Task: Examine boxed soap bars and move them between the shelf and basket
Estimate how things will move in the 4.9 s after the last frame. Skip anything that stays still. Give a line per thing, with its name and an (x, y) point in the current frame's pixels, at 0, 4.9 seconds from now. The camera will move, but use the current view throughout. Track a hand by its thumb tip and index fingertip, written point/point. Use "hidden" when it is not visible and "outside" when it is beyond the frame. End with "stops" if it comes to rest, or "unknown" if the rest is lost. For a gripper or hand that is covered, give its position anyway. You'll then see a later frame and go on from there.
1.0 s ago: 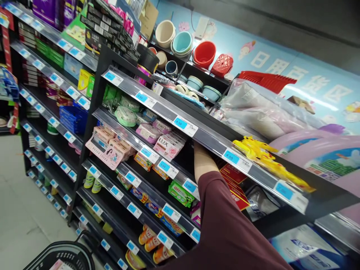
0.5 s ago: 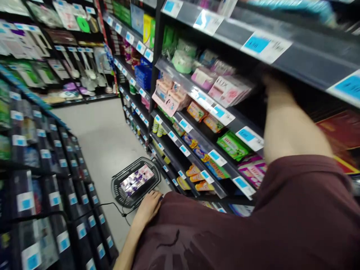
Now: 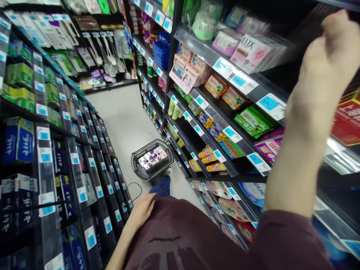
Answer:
left hand: (155, 200)/(159, 194) (156, 188)/(157, 184)
right hand: outside (154, 210)/(154, 193)

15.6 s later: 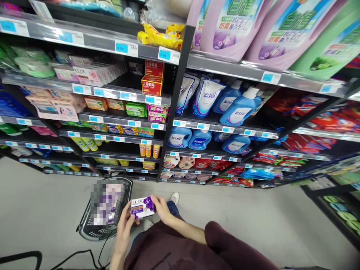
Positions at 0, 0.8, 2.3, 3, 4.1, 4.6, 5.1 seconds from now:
left hand: (134, 213)/(131, 200) (134, 213)/(131, 200) (134, 213)/(131, 200) (134, 213)/(132, 200) (150, 221)/(140, 200) (149, 219)/(141, 203) (137, 220)/(138, 201)
right hand: (152, 195)/(153, 205) (152, 195)/(153, 204) (152, 195)/(153, 205) (152, 195)/(154, 204) (152, 202)/(144, 205) (152, 202)/(142, 206) (152, 197)/(151, 195)

